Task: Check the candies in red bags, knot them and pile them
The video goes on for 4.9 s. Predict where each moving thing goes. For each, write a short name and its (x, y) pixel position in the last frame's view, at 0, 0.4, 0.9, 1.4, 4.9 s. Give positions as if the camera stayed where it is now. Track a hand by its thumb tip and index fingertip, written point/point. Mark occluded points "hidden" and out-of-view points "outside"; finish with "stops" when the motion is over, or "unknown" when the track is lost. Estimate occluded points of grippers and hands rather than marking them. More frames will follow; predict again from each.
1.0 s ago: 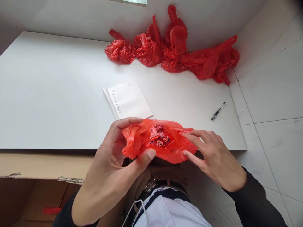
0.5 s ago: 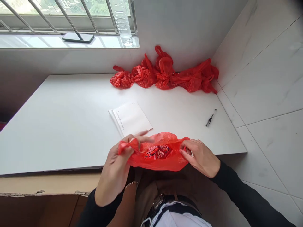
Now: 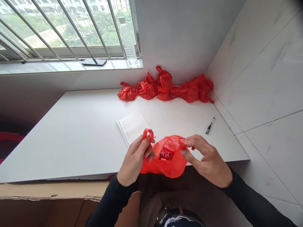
red plastic bag of candies: (165, 158) (173, 166) (169, 166) (169, 162) hidden
red plastic bag of candies: (128, 93) (128, 93) (128, 93) (128, 93) (138, 109)
left hand: (151, 138)/(156, 143) (180, 159)/(176, 161) (170, 143)/(169, 160) (176, 151)/(170, 157) unknown
right hand: (184, 150)/(180, 149) (173, 157)/(169, 157) (172, 137)/(170, 142) (163, 145)/(158, 142) (145, 111)/(145, 109)

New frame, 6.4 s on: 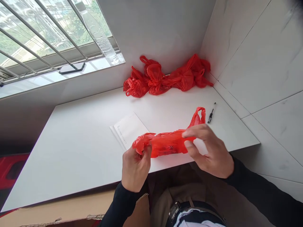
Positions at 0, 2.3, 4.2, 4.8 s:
red plastic bag of candies: (167, 143) (164, 151) (161, 159) (152, 165)
left hand: (149, 144)/(152, 143) (153, 171)/(151, 152) (145, 177)/(126, 158) (144, 179)/(124, 157)
right hand: (188, 139)/(185, 132) (177, 137)/(175, 138) (174, 144)/(170, 143) unknown

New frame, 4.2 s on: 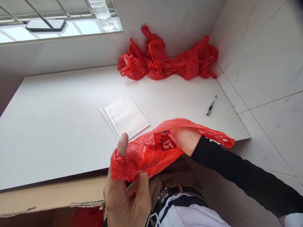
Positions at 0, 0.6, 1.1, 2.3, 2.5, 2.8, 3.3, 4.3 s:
red plastic bag of candies: (159, 146) (151, 152) (157, 149) (165, 149) (161, 147) (161, 147) (170, 149) (178, 153)
left hand: (141, 166)/(119, 141) (140, 167)/(117, 141) (144, 167)/(126, 139) (149, 169)/(135, 141) (145, 171)/(130, 144) (140, 176)/(132, 154) (130, 151)/(144, 133) (181, 141)/(176, 154)

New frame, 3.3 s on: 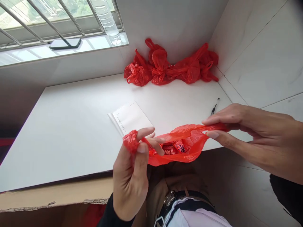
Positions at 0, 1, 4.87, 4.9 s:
red plastic bag of candies: (174, 146) (182, 151) hidden hidden
red plastic bag of candies: (140, 74) (140, 74) (150, 112) (152, 117)
left hand: (141, 148)/(152, 133) (184, 140)/(180, 152) (113, 134)/(113, 128) (113, 134)/(113, 128)
right hand: (213, 136)/(207, 127) (180, 131)/(175, 131) (159, 108)/(156, 106) (162, 112)/(159, 110)

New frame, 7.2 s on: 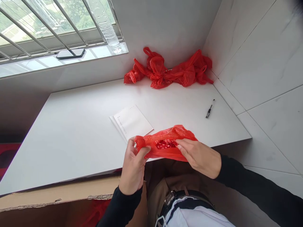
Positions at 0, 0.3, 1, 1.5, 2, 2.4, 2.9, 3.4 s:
left hand: (153, 144)/(145, 142) (153, 143)/(149, 147) (150, 145)/(150, 140) (152, 146)/(153, 144) (151, 144)/(152, 141) (154, 142)/(150, 138) (138, 147)/(142, 142) (141, 150)/(139, 141)
right hand: (182, 146)/(172, 140) (181, 141)/(174, 129) (175, 141)/(178, 145) (168, 139)/(174, 142) (178, 138)/(178, 137) (203, 127)/(207, 110) (218, 118)/(220, 111) (178, 146)/(163, 141)

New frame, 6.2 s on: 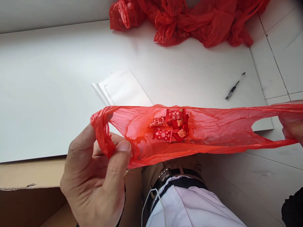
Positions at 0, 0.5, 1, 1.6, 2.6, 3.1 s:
red plastic bag of candies: (171, 131) (175, 131) (179, 133) (170, 136) (176, 136) (175, 136)
left hand: (132, 147)/(107, 117) (136, 152)/(119, 126) (150, 157)/(132, 126) (150, 155)/(134, 125) (151, 156)/(134, 126) (152, 158)/(132, 128)

